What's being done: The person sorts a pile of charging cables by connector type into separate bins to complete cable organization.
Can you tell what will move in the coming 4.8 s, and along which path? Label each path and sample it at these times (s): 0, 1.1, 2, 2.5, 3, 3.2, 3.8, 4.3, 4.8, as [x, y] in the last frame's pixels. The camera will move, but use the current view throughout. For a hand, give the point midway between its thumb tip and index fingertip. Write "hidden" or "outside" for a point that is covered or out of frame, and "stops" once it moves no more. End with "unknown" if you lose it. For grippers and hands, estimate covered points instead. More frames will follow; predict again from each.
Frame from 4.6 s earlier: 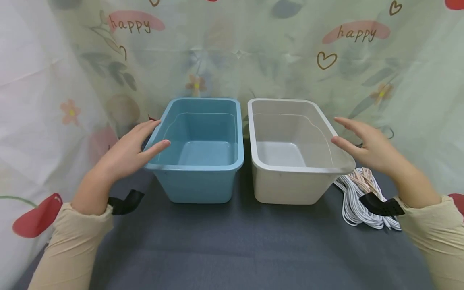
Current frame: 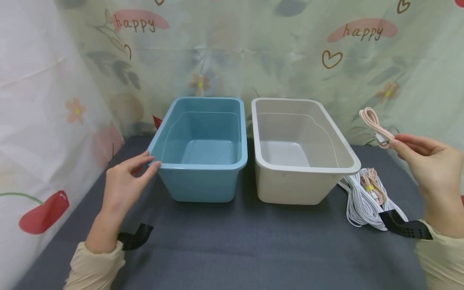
slim pink coiled charging cable: [377, 127] [305, 100] [260, 98] [239, 97] [226, 96] [221, 99] [216, 106] [222, 105] [216, 147]
right hand: [387, 139] [318, 111] [274, 106] [252, 102] [238, 100] [232, 102] [225, 107] [229, 108] [232, 112]

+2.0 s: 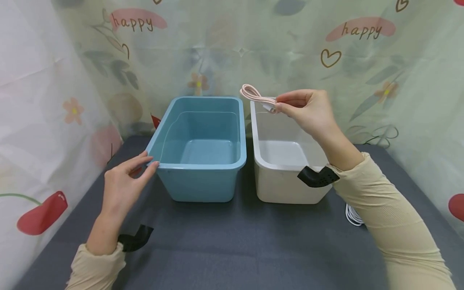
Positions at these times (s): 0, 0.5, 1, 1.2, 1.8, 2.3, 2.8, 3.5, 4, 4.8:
slim pink coiled charging cable: [259, 97] [237, 96] [224, 96] [219, 99] [214, 105] [220, 104] [214, 147] stops
right hand: [273, 105] [251, 101] [236, 99] [231, 101] [224, 106] [228, 108] [230, 111] [228, 104] [241, 102] [297, 128]

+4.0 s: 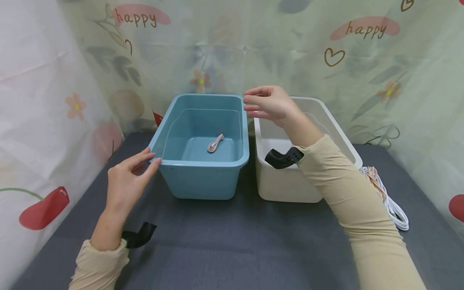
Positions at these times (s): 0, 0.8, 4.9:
pink twisted charging cable bundle: [376, 180] hidden [378, 158]
right hand: [244, 100] [299, 127] [383, 162]

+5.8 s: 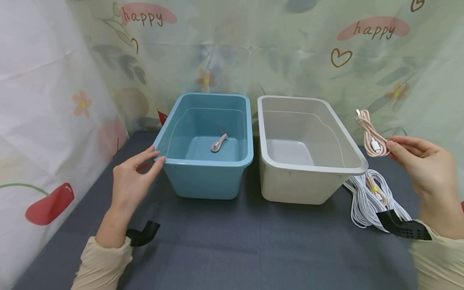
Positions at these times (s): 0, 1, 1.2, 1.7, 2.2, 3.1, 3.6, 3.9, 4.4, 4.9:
pink twisted charging cable bundle: [372, 135] [320, 106] [307, 102] [277, 99] [262, 91] [243, 87] [232, 95] [228, 100] [229, 103] [231, 104]
right hand: [381, 141] [331, 112] [319, 108] [287, 102] [273, 93] [252, 88] [239, 96] [235, 100] [236, 104] [237, 105]

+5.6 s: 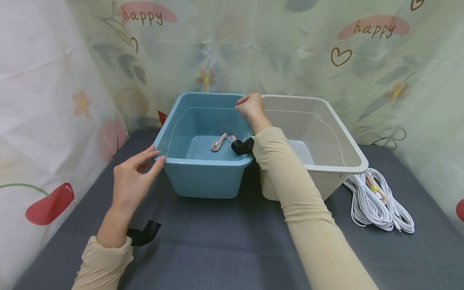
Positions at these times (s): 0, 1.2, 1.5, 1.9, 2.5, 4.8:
right hand: [236, 108] [239, 100] [250, 101] [276, 113] [338, 130] unknown

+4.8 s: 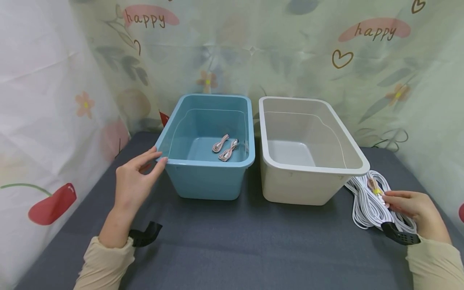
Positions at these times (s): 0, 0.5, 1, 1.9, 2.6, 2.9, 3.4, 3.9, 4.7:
pink charging cable with yellow tie: hidden hidden [390, 164] [384, 133] [342, 114] [325, 105] [293, 97] [268, 91] [241, 91]

